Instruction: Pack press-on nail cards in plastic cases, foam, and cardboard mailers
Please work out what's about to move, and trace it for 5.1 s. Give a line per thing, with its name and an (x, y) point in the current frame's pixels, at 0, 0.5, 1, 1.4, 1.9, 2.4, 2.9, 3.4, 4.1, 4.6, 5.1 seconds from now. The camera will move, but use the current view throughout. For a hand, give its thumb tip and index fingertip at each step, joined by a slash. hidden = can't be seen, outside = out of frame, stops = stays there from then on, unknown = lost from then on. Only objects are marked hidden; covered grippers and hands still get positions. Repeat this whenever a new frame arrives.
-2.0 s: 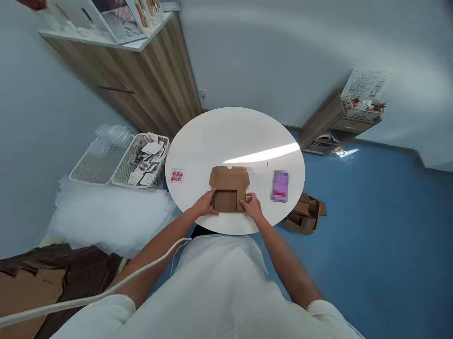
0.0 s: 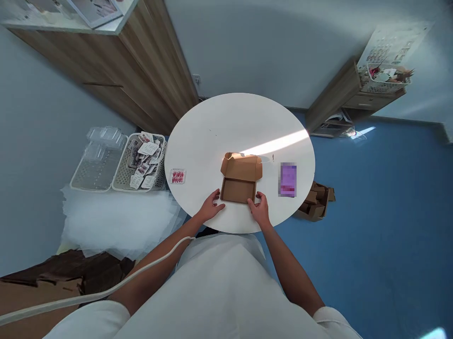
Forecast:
clear plastic case of pink nails: (178, 177) (178, 177) (177, 178) (177, 180) (214, 186) (237, 190) (238, 191) (219, 187) (175, 179) (175, 174) (174, 172)
left hand: (224, 205)/(219, 189) (182, 193)/(177, 184) (175, 189)/(174, 178) (174, 190)/(175, 180) (205, 199)/(208, 187) (230, 200)/(235, 196) (233, 200)/(235, 197) (214, 191)/(211, 185) (175, 189)/(172, 181) (174, 187)/(171, 176) (175, 188)/(172, 175)
right hand: (250, 200)/(257, 193) (209, 202)/(208, 196) (178, 189)/(185, 176) (179, 190)/(185, 178) (217, 200)/(220, 185) (239, 205)/(237, 196) (239, 205)/(237, 197) (225, 203)/(222, 194) (176, 197)/(178, 184) (174, 192)/(178, 179) (173, 193)/(176, 179)

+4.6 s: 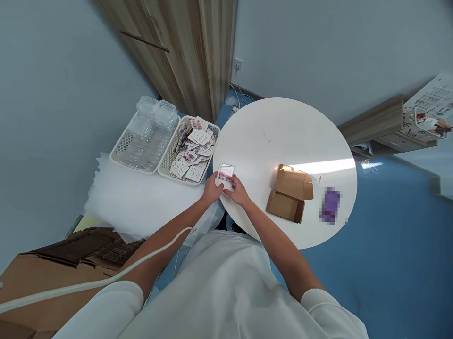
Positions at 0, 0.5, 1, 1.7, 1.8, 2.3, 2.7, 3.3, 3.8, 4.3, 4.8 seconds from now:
white foam wrapping sheet: hidden hidden hidden (152, 201) (152, 201) (152, 201) (153, 201) (154, 202) (173, 201) (245, 187) (245, 187)
left hand: (221, 185)/(217, 172) (221, 185)/(219, 171) (221, 186)/(216, 171) (197, 217)/(190, 206) (197, 219)/(188, 208) (196, 220)/(187, 207) (195, 219)/(186, 206) (198, 220)/(189, 208) (199, 211)/(182, 202) (231, 196)/(220, 182) (231, 192)/(225, 177)
right hand: (224, 191)/(227, 178) (223, 192)/(226, 177) (223, 192)/(229, 175) (199, 208)/(205, 193) (200, 206)/(208, 189) (195, 207)/(192, 194) (191, 204)/(190, 204) (197, 197)/(193, 195) (212, 194)/(210, 189) (262, 209)/(261, 204) (251, 217)/(260, 204)

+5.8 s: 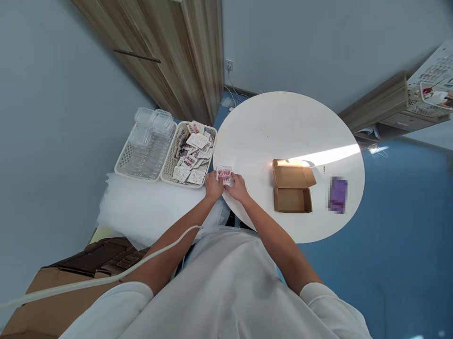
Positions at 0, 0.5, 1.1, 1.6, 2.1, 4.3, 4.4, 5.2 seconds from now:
clear plastic case of pink nails: (224, 175) (241, 190) (245, 194) (243, 200) (245, 195) stops
left hand: (220, 179)/(217, 172) (236, 196)/(234, 183) (239, 208)/(244, 191) (235, 203)/(243, 197) (238, 194)/(241, 183) (230, 190)/(219, 187) (231, 190)/(221, 187) (240, 198)/(237, 193)
right hand: (225, 186)/(230, 173) (245, 203)/(250, 187) (247, 206)/(247, 196) (246, 209)/(245, 200) (253, 194)/(249, 190) (244, 196)/(246, 190) stops

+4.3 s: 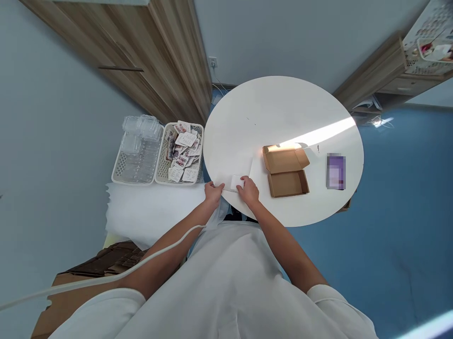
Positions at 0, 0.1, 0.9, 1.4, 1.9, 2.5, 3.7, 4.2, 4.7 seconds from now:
clear plastic case of pink nails: (238, 183) (238, 183) (239, 182) (239, 183) (239, 186) (239, 186) (285, 183) (280, 182) (280, 182)
white foam wrapping sheet: (234, 174) (235, 174) (239, 173) (240, 173) (240, 173) (239, 185) (286, 182) (280, 182) (280, 182)
left hand: (224, 183)/(214, 181) (225, 183)/(216, 181) (234, 188)/(230, 184) (238, 201)/(242, 194) (235, 196)/(241, 183) (235, 185)/(234, 180) (286, 193)/(284, 184) (276, 193)/(270, 183) (269, 160)/(264, 161)
right hand: (239, 186)/(241, 180) (239, 186)/(241, 180) (239, 187)/(240, 180) (242, 184)/(243, 179) (243, 197)/(238, 185) (245, 184)/(246, 183) (295, 191)/(292, 179) (301, 193)/(300, 183) (319, 161)/(307, 161)

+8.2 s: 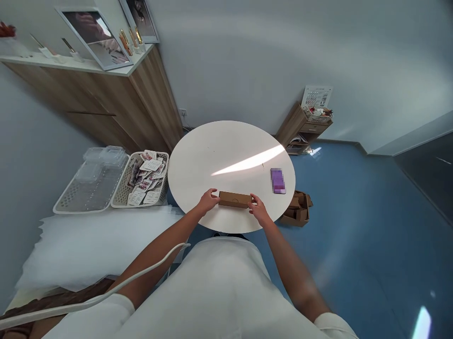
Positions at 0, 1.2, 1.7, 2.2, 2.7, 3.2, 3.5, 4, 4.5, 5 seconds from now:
brown cardboard mailer box: (235, 200) (242, 214) (272, 222) (313, 210) stops
left hand: (219, 200)/(218, 192) (235, 206)/(229, 200) (293, 205)/(282, 202) (327, 206)/(320, 195) (283, 204)/(278, 199) (210, 232)/(206, 224) (174, 244)/(170, 237) (141, 220)/(140, 215) (135, 194)/(136, 189) (140, 192)/(141, 188)
right hand: (249, 203)/(250, 194) (254, 210)/(257, 200) (306, 211)/(307, 207) (329, 215)/(340, 212) (293, 207)/(290, 198) (228, 223)/(224, 216) (190, 231)/(186, 225) (154, 204)/(155, 200) (144, 192)/(149, 184) (141, 192)/(149, 183)

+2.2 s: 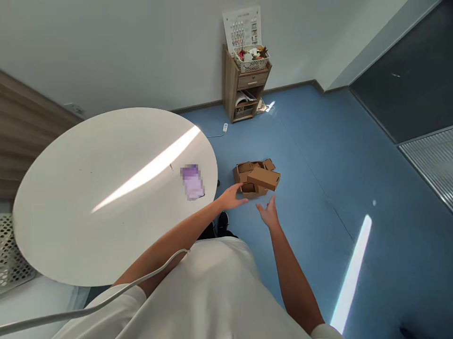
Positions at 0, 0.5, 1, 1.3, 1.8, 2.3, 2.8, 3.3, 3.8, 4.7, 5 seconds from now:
white card of dark red nails: hidden hidden hidden hidden hidden outside outside outside outside (106, 266) (109, 245)
left hand: (247, 200)/(244, 185) (186, 223)/(187, 214) (64, 322)/(72, 302) outside outside outside outside outside outside (90, 266)/(92, 255) (96, 259)/(109, 247)
right hand: (256, 204)/(272, 194) (204, 219)/(205, 204) (85, 302)/(89, 285) outside/(10, 338) outside outside outside outside outside/(12, 316) (101, 256)/(105, 252) (115, 236)/(123, 233)

